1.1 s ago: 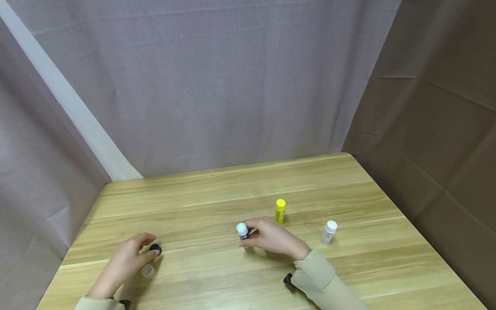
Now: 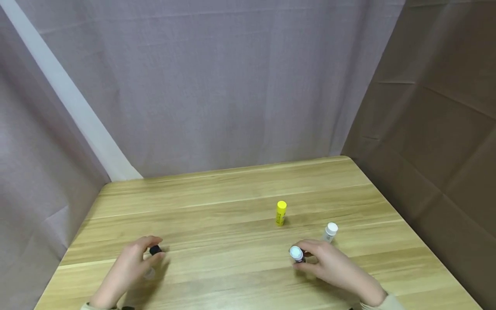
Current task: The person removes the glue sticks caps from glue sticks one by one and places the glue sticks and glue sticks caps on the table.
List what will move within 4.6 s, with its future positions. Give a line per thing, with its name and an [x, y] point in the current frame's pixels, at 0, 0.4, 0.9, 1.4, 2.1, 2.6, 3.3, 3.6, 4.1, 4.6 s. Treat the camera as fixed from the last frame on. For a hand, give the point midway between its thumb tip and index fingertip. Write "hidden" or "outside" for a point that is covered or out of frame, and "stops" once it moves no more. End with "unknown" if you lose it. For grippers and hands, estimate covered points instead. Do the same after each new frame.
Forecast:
dark-labeled glue stick: [297, 255] [320, 262] [345, 251] [358, 229] stops
right hand: [300, 261] [323, 270] [345, 258] [357, 233] [354, 230] [353, 229] [363, 232] [370, 235] [367, 250] [343, 249]

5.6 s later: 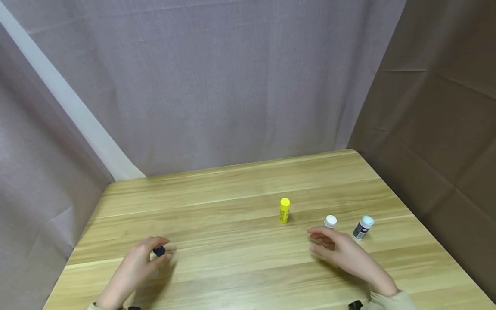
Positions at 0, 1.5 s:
right hand: [316, 237] [289, 215]

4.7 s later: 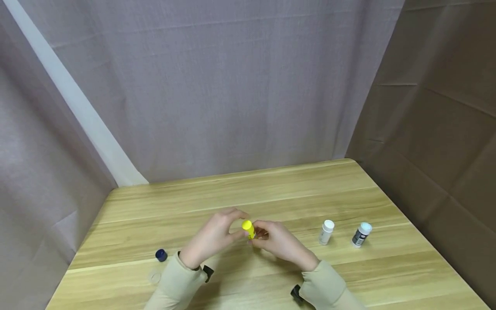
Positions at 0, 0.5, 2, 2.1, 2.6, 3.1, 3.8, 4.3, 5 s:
yellow glue stick cap: [247, 226] [246, 227] [242, 230] [242, 230] [240, 228] [241, 233] [233, 226] [227, 220] [208, 222]
left hand: [257, 225] [259, 226] [259, 233] [258, 231] [257, 229] [258, 235] [249, 226] [245, 220] [226, 223]

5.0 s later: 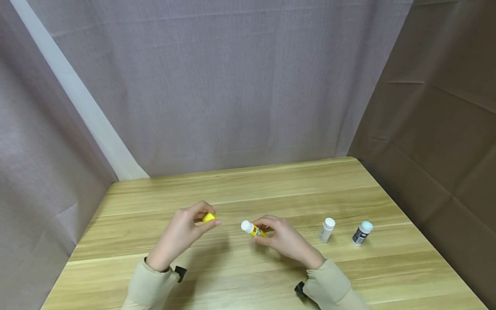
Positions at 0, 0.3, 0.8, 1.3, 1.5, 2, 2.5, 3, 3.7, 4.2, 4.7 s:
yellow glue stick: [253, 230] [254, 229] [254, 231] [254, 230] [255, 230] [255, 230] [256, 230] [256, 230] [253, 224] [263, 232] [290, 240]
yellow glue stick cap: [208, 218] [209, 219] [202, 215] [161, 216] [141, 224] [120, 253] [127, 266] [130, 266] [131, 269] hidden hidden
left hand: [227, 219] [226, 219] [215, 217] [177, 215] [158, 222] [139, 249] [144, 263] [147, 262] [147, 249] [164, 245] [168, 246]

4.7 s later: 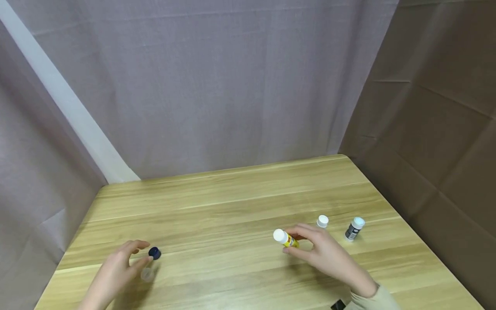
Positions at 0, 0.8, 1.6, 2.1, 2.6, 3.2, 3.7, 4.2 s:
yellow glue stick: [285, 239] [322, 235] [343, 241] [344, 244] stops
left hand: [162, 249] [165, 251] [165, 253] [166, 254] [166, 254] [167, 253] [165, 252] [163, 230]
right hand: [289, 242] [326, 238] [346, 245] [346, 248] [344, 248] [348, 247] [376, 248] [351, 221]

